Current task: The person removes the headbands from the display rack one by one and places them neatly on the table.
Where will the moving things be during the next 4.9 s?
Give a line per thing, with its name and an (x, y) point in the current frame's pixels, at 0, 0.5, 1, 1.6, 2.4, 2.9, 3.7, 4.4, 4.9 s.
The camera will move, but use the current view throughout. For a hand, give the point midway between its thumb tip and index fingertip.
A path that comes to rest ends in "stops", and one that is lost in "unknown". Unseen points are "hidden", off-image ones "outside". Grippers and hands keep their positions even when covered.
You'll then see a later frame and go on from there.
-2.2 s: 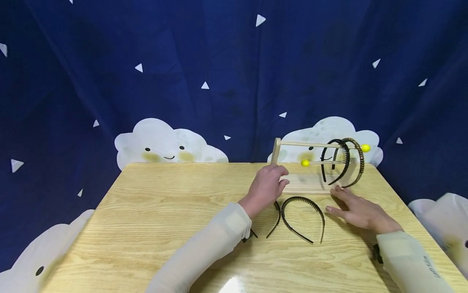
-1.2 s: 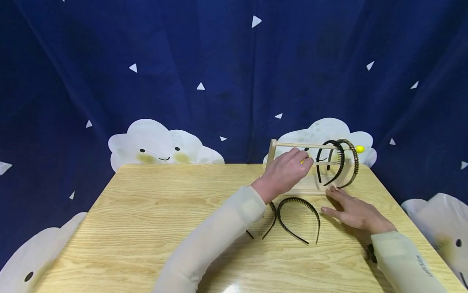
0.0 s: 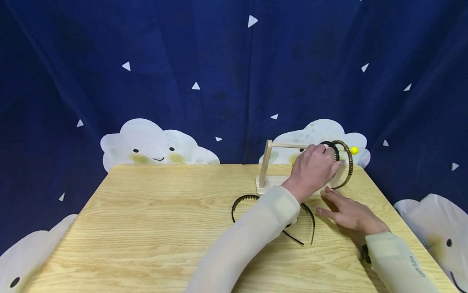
black toothed headband: (332, 144) (331, 144) (330, 144) (331, 143) (334, 142) (333, 140) (338, 133) (336, 125) (339, 122)
left hand: (336, 159) (341, 163) (339, 160) (339, 162) (333, 162) (335, 162) (339, 153) (338, 148) (339, 144)

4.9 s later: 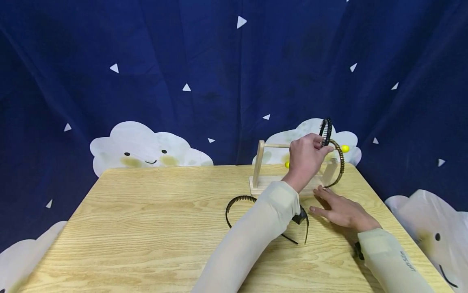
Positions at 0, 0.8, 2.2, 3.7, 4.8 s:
black toothed headband: (329, 121) (329, 115) (320, 104) (296, 121) (280, 130)
left hand: (329, 143) (331, 138) (316, 131) (283, 147) (264, 154)

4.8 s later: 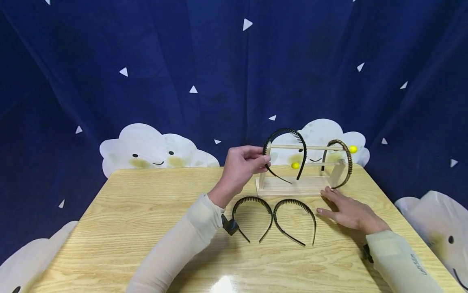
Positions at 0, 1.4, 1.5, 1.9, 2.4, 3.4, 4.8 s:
black toothed headband: (286, 130) (260, 143) (257, 144) (248, 150) (237, 158) (222, 173) (216, 189)
left hand: (270, 154) (242, 166) (239, 167) (232, 172) (221, 178) (205, 191) (199, 206)

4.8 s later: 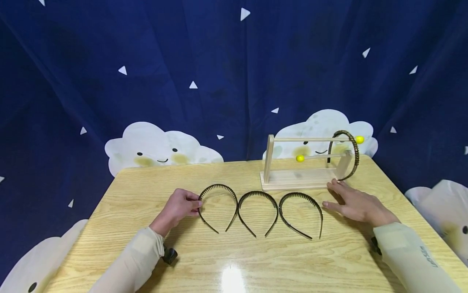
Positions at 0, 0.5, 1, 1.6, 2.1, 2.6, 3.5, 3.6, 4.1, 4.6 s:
left hand: (204, 202) (202, 204) (202, 206) (202, 206) (201, 207) (201, 195) (229, 184) (233, 183) (247, 178) (262, 174)

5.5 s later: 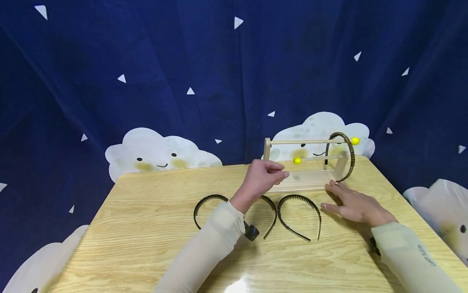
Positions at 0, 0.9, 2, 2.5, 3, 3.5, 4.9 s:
left hand: (289, 171) (319, 167) (342, 169) (346, 168) (352, 164) (356, 164) (359, 158)

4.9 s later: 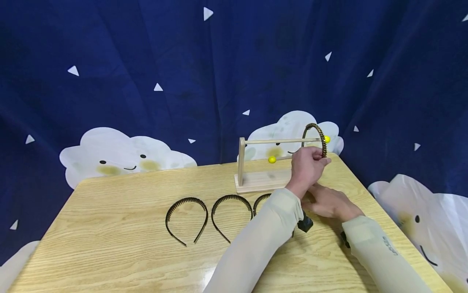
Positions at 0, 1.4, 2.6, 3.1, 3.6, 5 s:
brown and gold patterned headband: (318, 128) (327, 111) (329, 109) (312, 109) (287, 108) (238, 115)
left hand: (330, 157) (338, 149) (335, 159) (321, 158) (303, 154) (255, 158)

